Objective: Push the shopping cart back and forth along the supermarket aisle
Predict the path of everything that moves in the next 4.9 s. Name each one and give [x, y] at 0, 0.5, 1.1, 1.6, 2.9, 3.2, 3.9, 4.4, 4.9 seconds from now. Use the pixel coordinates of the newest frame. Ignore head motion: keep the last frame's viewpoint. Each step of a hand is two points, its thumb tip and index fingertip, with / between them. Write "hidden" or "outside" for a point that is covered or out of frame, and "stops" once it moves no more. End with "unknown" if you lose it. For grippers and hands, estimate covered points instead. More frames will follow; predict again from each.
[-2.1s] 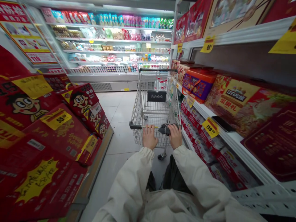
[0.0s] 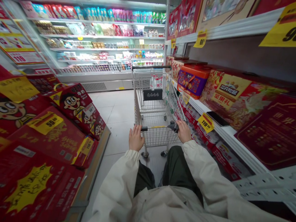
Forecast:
metal wire shopping cart: [155, 111] [156, 112] [155, 113] [155, 114] [157, 113] [157, 113] [156, 111] [152, 110] [147, 111]
dark gray cloth: [173, 126] [162, 127] [157, 128] [136, 132] [147, 130] [150, 131] [184, 122] [172, 119] [170, 120]
left hand: [141, 137]/[142, 126] [146, 138]/[145, 126] [137, 140]/[139, 126] [134, 138]/[135, 123] [139, 139]/[139, 125] [138, 139]/[140, 125] [153, 128]/[152, 121] [141, 124]/[141, 124] [142, 134]/[141, 122]
right hand: [180, 129]/[175, 121] [166, 130]/[163, 122] [162, 130]/[159, 123] [144, 133]/[138, 127] [155, 132]/[148, 124] [158, 133]/[150, 126] [189, 124]/[186, 116] [177, 123]/[174, 116] [174, 121]/[171, 117]

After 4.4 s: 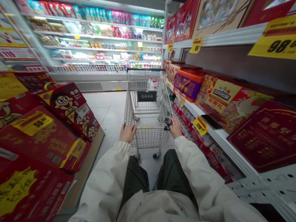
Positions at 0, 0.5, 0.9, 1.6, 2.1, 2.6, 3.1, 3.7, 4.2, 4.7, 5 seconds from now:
metal wire shopping cart: [148, 113] [143, 113] [140, 114] stops
dark gray cloth: [168, 122] [166, 123] [140, 128] [135, 130] [140, 137] [137, 137] [137, 139] [138, 138] [144, 136] [150, 135] [152, 135]
left hand: [136, 127]/[137, 126] [136, 137]/[137, 125] [134, 138]/[135, 127] [125, 142]/[129, 129] stops
right hand: [172, 126]/[169, 119] [170, 124]/[167, 120] [144, 131]/[142, 124] [143, 133]/[137, 126] [145, 139]/[138, 135] [140, 139]/[136, 136] [141, 141]/[136, 138] [143, 139]/[136, 136] [150, 138]/[143, 134] [157, 137]/[149, 133] [160, 137]/[152, 132]

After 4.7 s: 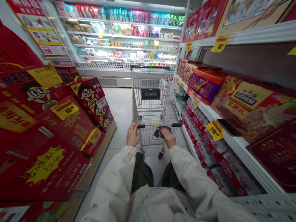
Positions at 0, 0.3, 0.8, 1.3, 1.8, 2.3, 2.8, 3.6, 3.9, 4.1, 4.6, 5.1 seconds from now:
dark gray cloth: [160, 132] [163, 132] [164, 133] [169, 133] [169, 132] [169, 130] [166, 132] [158, 132] [159, 135] [154, 132] [152, 133] [150, 133]
left hand: [137, 134]/[140, 124] [137, 134]/[140, 124] [135, 133]/[137, 122] [158, 135]/[160, 122] [158, 135]/[160, 122] [160, 134]/[162, 121] [144, 132]/[144, 120] [146, 133]/[146, 121] [141, 133]/[143, 121] [138, 134]/[139, 121] [140, 135]/[141, 122] [134, 133]/[139, 121]
right hand: [167, 135]/[160, 130] [171, 135]/[163, 129] [171, 137]/[163, 131] [176, 136]/[169, 131] [175, 135]/[168, 131] [176, 134]/[169, 129] [171, 133]/[164, 130] [165, 133]/[158, 130] [164, 135]/[157, 132] [161, 133]/[154, 131] [158, 134]/[152, 131] [156, 135]/[150, 131]

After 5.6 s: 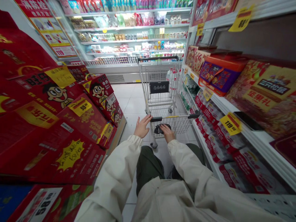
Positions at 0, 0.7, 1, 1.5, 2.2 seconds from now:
dark gray cloth: [160, 129] [159, 130] [161, 133] [162, 121] [157, 118]
left hand: [146, 129]/[152, 117] [147, 128]/[156, 117] [148, 129]/[157, 117] [153, 129]/[159, 115] [156, 111]/[156, 109]
right hand: [165, 131]/[159, 127] [165, 132]/[158, 128] [167, 133]/[161, 131] [170, 123]/[163, 118] [162, 120]/[159, 114]

